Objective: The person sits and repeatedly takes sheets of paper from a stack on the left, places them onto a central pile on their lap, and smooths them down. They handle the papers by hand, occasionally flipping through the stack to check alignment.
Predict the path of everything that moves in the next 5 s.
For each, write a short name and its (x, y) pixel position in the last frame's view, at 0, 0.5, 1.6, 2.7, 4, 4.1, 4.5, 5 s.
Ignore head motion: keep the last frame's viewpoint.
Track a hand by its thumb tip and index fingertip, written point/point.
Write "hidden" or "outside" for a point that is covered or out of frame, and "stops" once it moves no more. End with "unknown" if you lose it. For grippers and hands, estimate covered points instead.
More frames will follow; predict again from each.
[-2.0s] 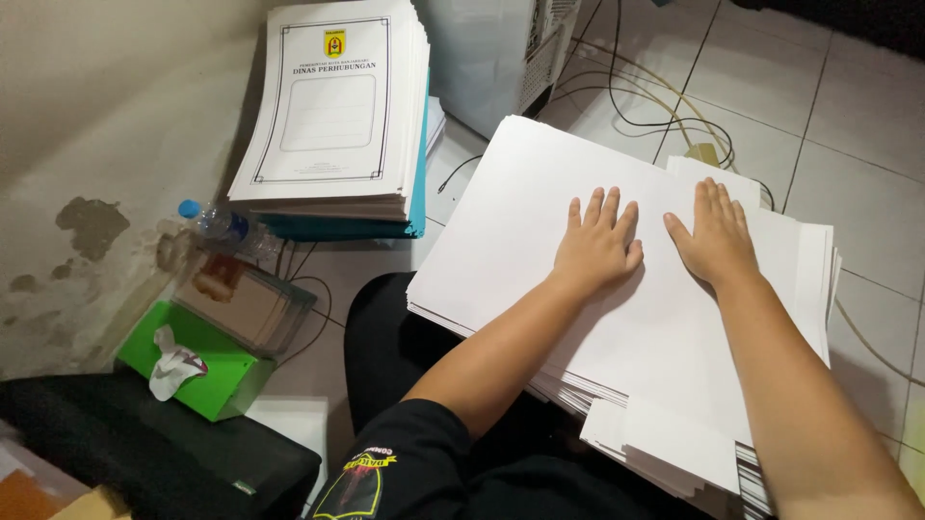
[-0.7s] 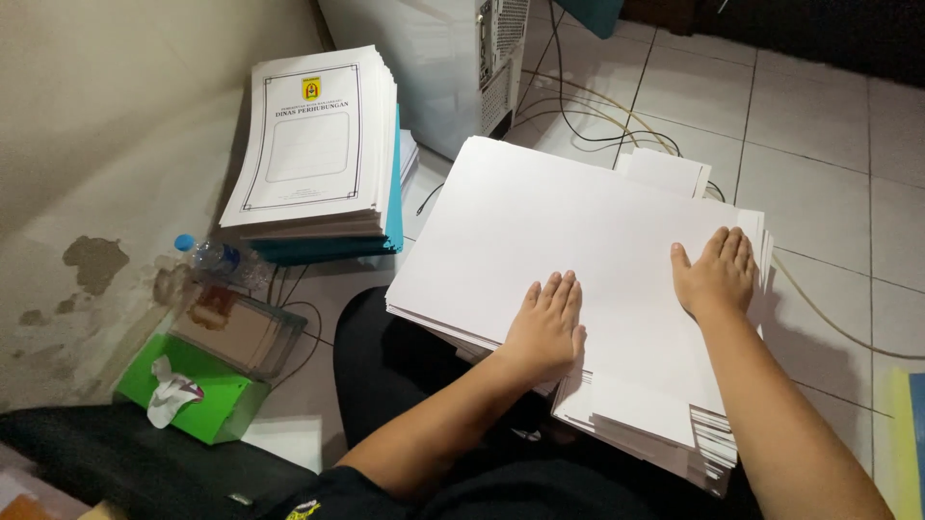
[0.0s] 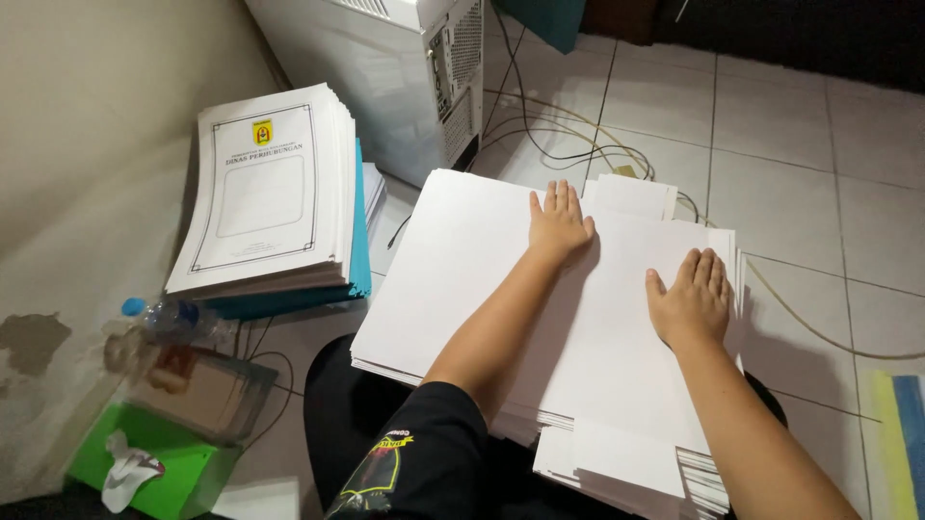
white Dinas Perhubungan folder with yellow logo: (256, 185) (256, 185) (256, 185) (276, 211) (633, 293) (633, 296) (635, 308) (633, 306)
left hand: (587, 220)/(570, 191) (578, 327)/(575, 289) (415, 298)/(422, 278) (360, 310)/(354, 251) (534, 291)/(548, 275) (537, 290)/(552, 276) (546, 302)/(558, 273) (546, 301)/(554, 269)
right hand: (653, 267)/(696, 255) (651, 268)/(692, 251) (448, 318)/(455, 276) (449, 316)/(445, 279) (687, 364)/(698, 337) (687, 364)/(703, 330) (685, 378)/(725, 321) (688, 375)/(724, 317)

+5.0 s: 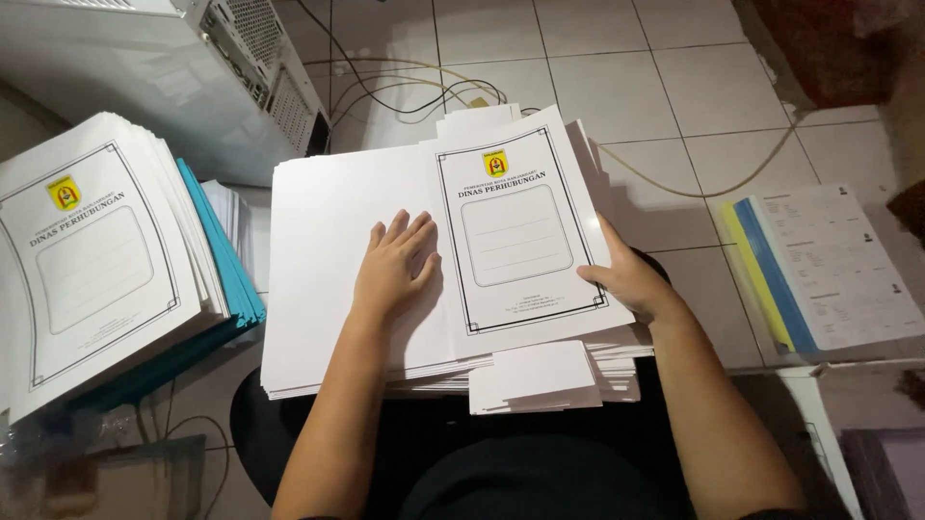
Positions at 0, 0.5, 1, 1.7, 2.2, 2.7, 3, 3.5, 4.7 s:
white Dinas Perhubungan folder with yellow logo: (516, 231) (525, 238) (514, 245) (514, 247) (514, 245) (514, 244) (513, 242) (513, 239) (441, 247)
left hand: (437, 257)/(435, 223) (436, 257)/(433, 233) (442, 265)/(434, 228) (443, 268)/(437, 233) (444, 268)/(437, 233) (445, 268)/(438, 233) (444, 267)/(436, 232) (445, 268)/(436, 236) (312, 251)/(341, 219)
right hand: (576, 274)/(590, 212) (591, 275)/(590, 210) (583, 280)/(599, 218) (580, 284)/(598, 221) (581, 284)/(597, 220) (580, 281)/(595, 217) (579, 280)/(596, 214) (581, 279)/(596, 212) (424, 276)/(430, 238)

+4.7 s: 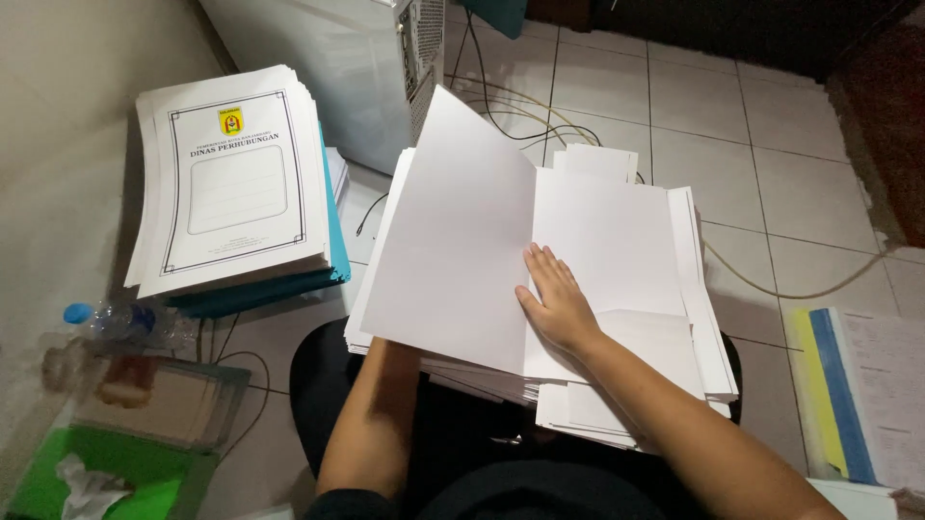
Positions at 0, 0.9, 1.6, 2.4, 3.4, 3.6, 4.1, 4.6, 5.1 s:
left hand: (428, 234)/(454, 214) (502, 237)/(503, 211) (497, 237)/(499, 214) (527, 254)/(526, 229) (540, 240)/(530, 213) (520, 260)/(516, 230) (510, 262)/(509, 229) stops
right hand: (516, 288)/(525, 255) (524, 285)/(524, 251) (515, 205)/(530, 182) (626, 247)/(652, 229) (628, 247)/(653, 228) (628, 246)/(653, 227) (556, 260)/(577, 234) (525, 187)/(538, 169) (594, 292)/(613, 259)

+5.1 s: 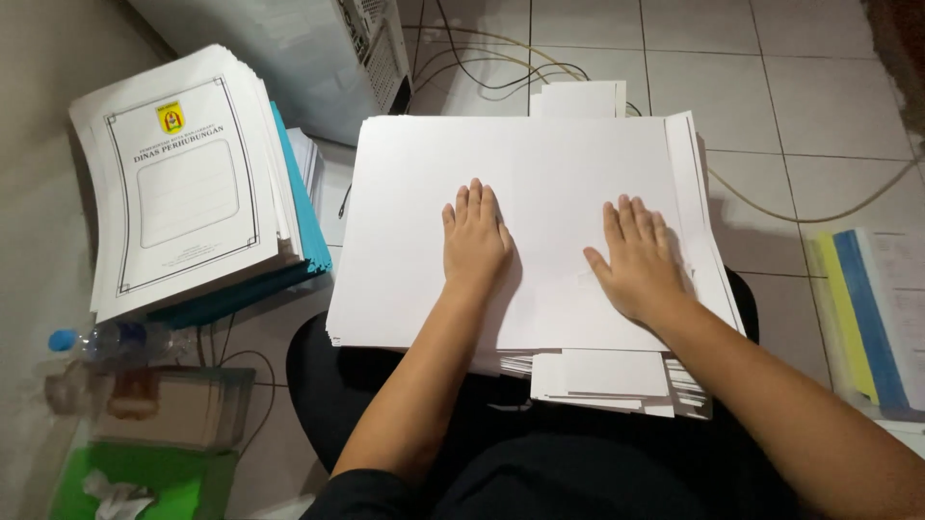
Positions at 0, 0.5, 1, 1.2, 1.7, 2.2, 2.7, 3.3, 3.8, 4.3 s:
white Dinas Perhubungan folder with yellow logo: (181, 181) (181, 181) (181, 181) (181, 181) (181, 181) (254, 162) (592, 251) (605, 229) stops
left hand: (496, 226)/(487, 191) (495, 225)/(488, 189) (532, 303)/(526, 263) (525, 231)/(517, 196) (391, 230)/(372, 196) (317, 239)/(316, 213) (571, 277)/(580, 253) (520, 242)/(518, 206) (524, 253)/(518, 205) (529, 260)/(521, 206)
right hand: (584, 250)/(604, 209) (522, 225)/(521, 193) (533, 217)/(530, 186) (536, 217)/(532, 186) (531, 217)/(528, 189) (599, 208)/(573, 180) (676, 303)/(696, 245) (697, 281)/(707, 227) (699, 275)/(706, 229) (703, 282)/(708, 233)

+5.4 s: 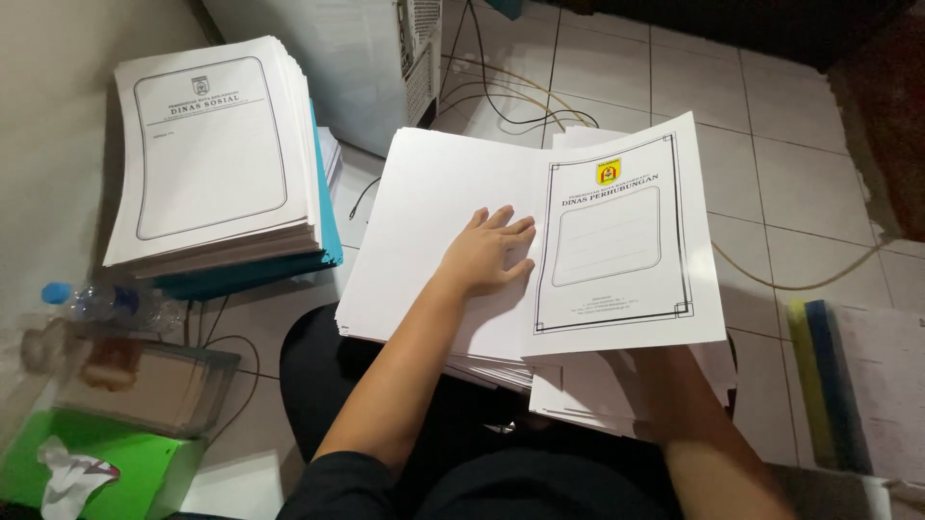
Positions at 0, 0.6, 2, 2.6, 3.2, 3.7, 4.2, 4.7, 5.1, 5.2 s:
white Dinas Perhubungan folder with yellow logo: (613, 237) (528, 254) stops
left hand: (534, 264)/(538, 229) (325, 185)/(369, 179) (488, 233)/(491, 203) (542, 291)/(544, 258) (550, 197)/(541, 170) (545, 252)/(539, 222) (520, 251)/(511, 213) (533, 252)/(522, 218) (533, 329)/(527, 293) (542, 289)/(536, 254)
right hand: (608, 272)/(605, 245) (503, 307)/(514, 269) (538, 227)/(548, 200) (597, 285)/(617, 253) (597, 283)/(619, 251) (614, 237)/(649, 218) (509, 189)/(515, 160) (586, 214)/(612, 195) (596, 229)/(622, 209) (599, 227)/(624, 208)

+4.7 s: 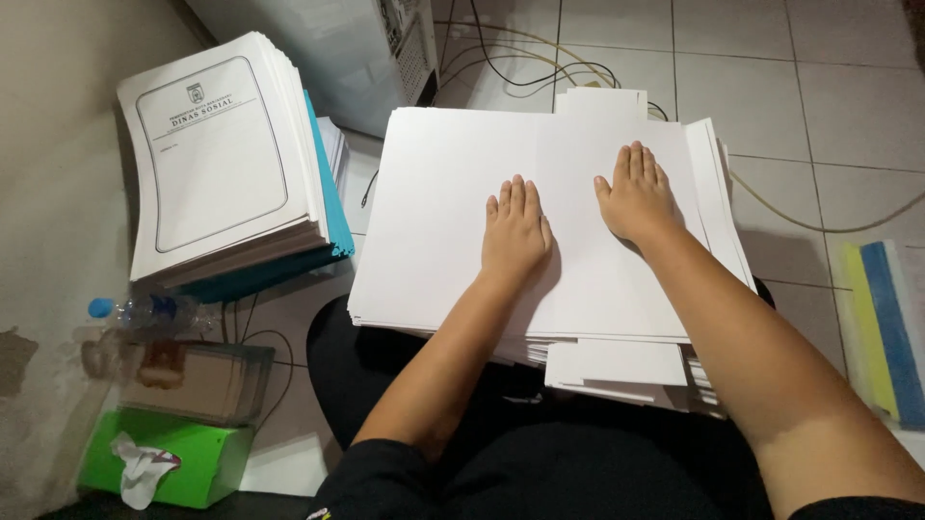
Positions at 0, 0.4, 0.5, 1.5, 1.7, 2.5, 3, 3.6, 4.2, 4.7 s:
white Dinas Sosial folder: (208, 153) (208, 153) (208, 153) (208, 153) (208, 153) (209, 153) (337, 146) (633, 219) stops
left hand: (542, 221)/(529, 187) (546, 301)/(539, 265) (554, 259)/(546, 223) (559, 299)/(550, 260) (513, 275)/(516, 235) (317, 198)/(301, 221) (425, 190)/(432, 162) (549, 224)/(556, 195) (550, 234)/(546, 197) (551, 245)/(546, 200)
right hand: (597, 175)/(625, 151) (609, 190)/(637, 165) (611, 188)/(639, 164) (605, 189)/(634, 164) (517, 231)/(536, 194) (492, 243)/(508, 204) (533, 216)/(516, 198) (717, 267)/(733, 222) (719, 256)/(728, 218) (722, 257)/(728, 221)

